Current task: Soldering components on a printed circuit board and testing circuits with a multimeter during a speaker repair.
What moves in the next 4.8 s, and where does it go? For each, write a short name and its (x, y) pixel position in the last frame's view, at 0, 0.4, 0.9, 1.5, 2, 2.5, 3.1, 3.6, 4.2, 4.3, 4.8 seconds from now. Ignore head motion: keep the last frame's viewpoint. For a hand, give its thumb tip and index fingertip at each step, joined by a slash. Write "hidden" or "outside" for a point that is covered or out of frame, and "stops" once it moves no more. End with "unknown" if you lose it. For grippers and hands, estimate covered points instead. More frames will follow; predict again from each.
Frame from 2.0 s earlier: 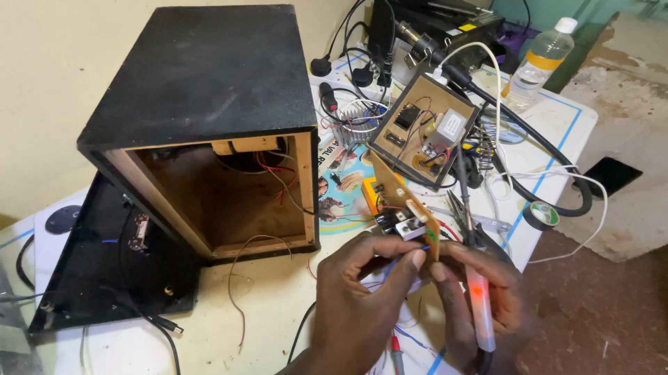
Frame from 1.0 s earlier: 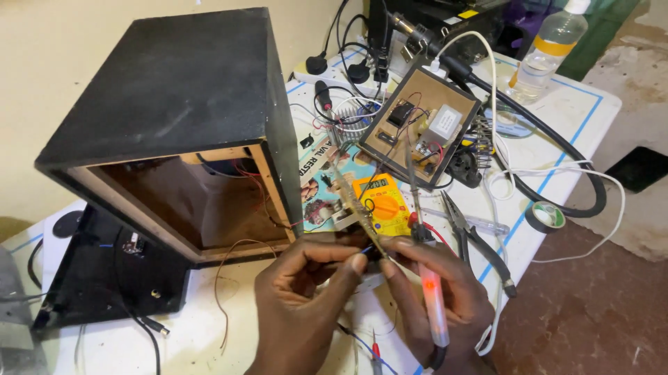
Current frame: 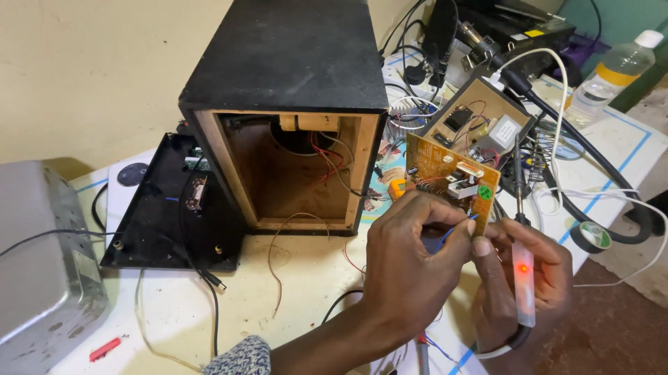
green and tan circuit board: (452, 182) (426, 198) (399, 207) (407, 205) (406, 207) (400, 214) stops
soldering iron with red light: (523, 262) (502, 286) (466, 303) (483, 285) (481, 280) (530, 276) (501, 322) (496, 325) (498, 317) (498, 313) (513, 313)
short blue wire: (436, 240) (397, 285) (378, 308) (366, 312) (363, 318) (362, 312) (359, 303) stops
left hand: (465, 226)/(462, 230) (413, 229)/(404, 227) (375, 245)/(369, 248) (367, 239)/(363, 242) (365, 246)/(362, 244) (359, 241)/(353, 238) (361, 248)/(355, 233) (361, 246)/(354, 234) (364, 242)/(355, 232) (365, 238)/(354, 233) (363, 244)/(352, 231)
right hand: (481, 242)/(515, 228) (451, 267)/(479, 250) (455, 280)/(430, 256) (437, 287)/(434, 264) (430, 268)/(448, 248) (544, 295)/(522, 254) (475, 327)/(487, 292) (473, 330)/(486, 300) (470, 309)/(486, 284) (471, 311)/(484, 285) (486, 305)/(494, 292)

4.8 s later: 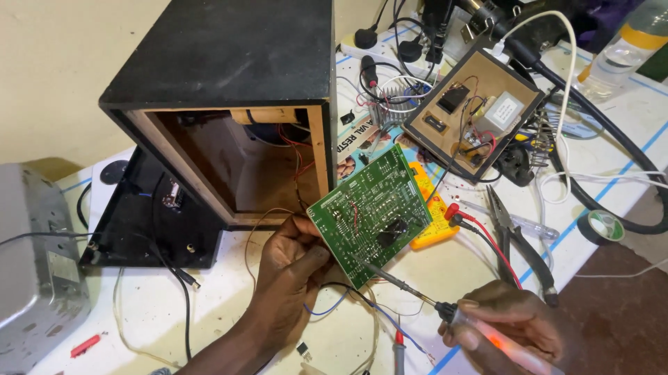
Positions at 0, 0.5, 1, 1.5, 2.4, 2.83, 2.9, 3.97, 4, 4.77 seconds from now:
green and tan circuit board: (371, 216) (370, 215) (369, 216) (395, 215) (431, 190) (432, 187) (430, 182) (412, 166) stops
soldering iron with red light: (482, 332) (473, 330) (488, 317) (460, 297) (525, 269) (532, 271) (536, 265) (506, 251) stops
short blue wire: (327, 311) (325, 311) (323, 313) (371, 306) (421, 258) (425, 258) (424, 255) (440, 210) stops
left hand: (332, 249)/(318, 236) (331, 249)/(319, 235) (332, 249)/(319, 236) (380, 244)/(374, 240) (453, 241)/(444, 247) (456, 242)/(450, 247) (454, 238)/(449, 242) (436, 213)/(435, 217) stops
right hand: (454, 322)/(463, 308) (447, 325)/(456, 300) (474, 327)/(481, 292) (392, 305)/(434, 256) (490, 255)/(516, 235) (497, 250)/(525, 236) (498, 242)/(527, 231) (471, 226)/(501, 218) stops

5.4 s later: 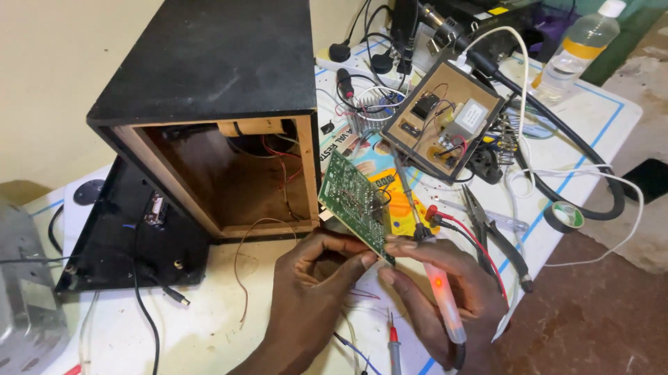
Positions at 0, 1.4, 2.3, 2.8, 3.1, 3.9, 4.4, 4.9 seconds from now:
green and tan circuit board: (355, 206) (368, 210) (379, 205) (378, 206) (377, 209) (402, 201) (420, 190) (412, 192)
soldering iron with red light: (435, 276) (460, 321) (457, 290) (456, 285) (460, 290) (481, 285) (511, 273) (505, 273)
short blue wire: (353, 348) (351, 341) (353, 339) (350, 342) (350, 342) (365, 367) outside outside
left hand: (374, 256)/(366, 256) (393, 272)/(381, 244) (394, 269)/(393, 246) (390, 274)/(385, 252) (388, 275)/(385, 254) (415, 257)/(408, 253) (445, 236)/(441, 237) (438, 238)/(433, 238)
right hand: (385, 270)/(399, 248) (431, 299)/(416, 285) (436, 308)/(426, 285) (429, 304)/(423, 282) (433, 301)/(422, 281) (444, 259)/(466, 245) (469, 253)/(512, 230) (463, 254)/(506, 232)

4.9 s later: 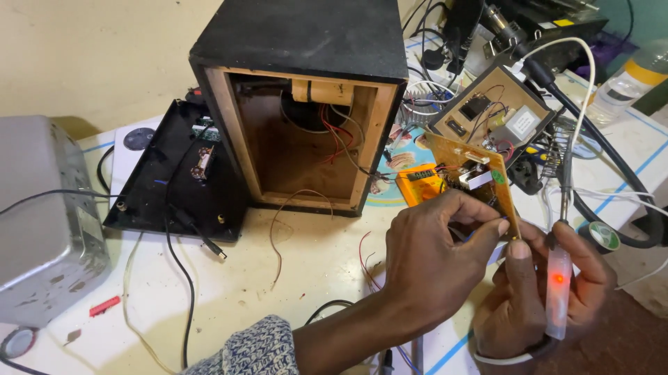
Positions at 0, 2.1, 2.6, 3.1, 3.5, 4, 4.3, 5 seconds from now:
green and tan circuit board: (475, 179) (411, 203) (411, 203) (413, 203) (413, 203) (413, 204) (412, 204) (421, 202)
soldering iron with red light: (559, 271) (499, 332) (504, 333) (495, 326) (495, 328) (512, 330) (523, 324) (531, 248)
short blue wire: (405, 356) (409, 295) (407, 291) (407, 291) (407, 290) (406, 293) stops
left hand: (501, 225)/(493, 225) (393, 245)/(393, 251) (390, 247)/(365, 241) (390, 245)/(365, 239) (390, 245)/(365, 239) (391, 245)/(366, 238) (393, 245)/(374, 232) (487, 307)/(493, 298)
right hand: (517, 246)/(565, 232) (495, 347)/(488, 303) (499, 342)/(499, 309) (491, 333)/(499, 311) (487, 342)/(504, 326) (500, 327)/(499, 300) (503, 332)/(500, 309) (553, 274)/(534, 256)

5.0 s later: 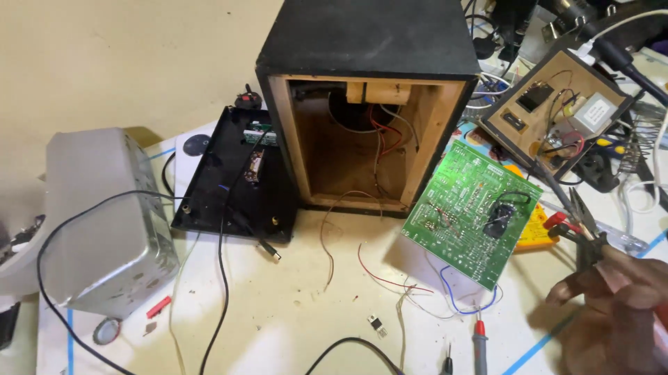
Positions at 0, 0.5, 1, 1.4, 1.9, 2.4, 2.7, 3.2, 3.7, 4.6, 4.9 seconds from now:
green and tan circuit board: (472, 214) (472, 214) (472, 214) (472, 214) (472, 214) (470, 212) (505, 208) (537, 192) (525, 186) (516, 185) (517, 183)
soldering iron with red light: (605, 262) (598, 271) (586, 265) (575, 259) (553, 265) (536, 266) (560, 270) (615, 280) (613, 262) (598, 256) (596, 257)
thin brown wire: (324, 221) (324, 221) (423, 300) (524, 251) (516, 252) (428, 320) (492, 247) (592, 238) (571, 268) (526, 227) (528, 226)
left hand: (549, 324)/(555, 313) (326, 280)/(367, 278) (406, 276)/(427, 254) (508, 257)/(505, 262) (495, 264)/(490, 269) (436, 265)/(434, 269) (473, 257)/(467, 257) (554, 248)/(552, 246) (549, 271)/(558, 267) (517, 231)/(523, 233) (519, 230)/(526, 235)
right hand: (636, 294)/(609, 271) (556, 256)/(565, 234) (563, 260)/(549, 231) (513, 267)/(544, 233) (507, 263)/(526, 241) (464, 277)/(510, 239) (486, 275)/(532, 241) (557, 260)/(597, 242) (553, 251)/(607, 232) (537, 249)/(592, 226) (530, 249)/(590, 226)

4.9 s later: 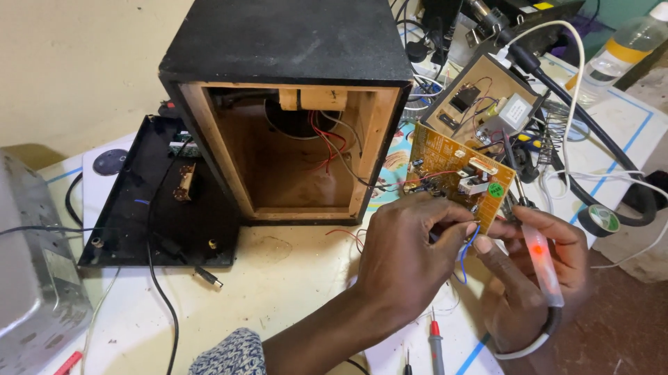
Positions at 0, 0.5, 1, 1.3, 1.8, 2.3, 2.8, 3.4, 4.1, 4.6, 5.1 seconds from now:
green and tan circuit board: (460, 177) (459, 177) (452, 178) (454, 192) stops
soldering iron with red light: (534, 243) (534, 244) (522, 246) (519, 244) (561, 284) (618, 306) (514, 328) (504, 329) stops
thin brown wire: (475, 222) (475, 223) (470, 227) (443, 239) (485, 268) (468, 248) (393, 226) (397, 230) stops
left hand: (466, 225)/(473, 229) (464, 227)/(471, 228) (460, 233)/(466, 236) (439, 240)/(435, 246) (486, 270)/(476, 275) (463, 258)/(461, 260) (391, 230)/(388, 235) (394, 235)/(393, 239) stops
right hand: (478, 241)/(527, 213) (477, 244)/(522, 215) (466, 243)/(503, 222) (469, 242)/(492, 221) (498, 275)/(526, 260) (641, 322)/(588, 270) (504, 327)/(493, 311) (486, 336)/(486, 298) stops

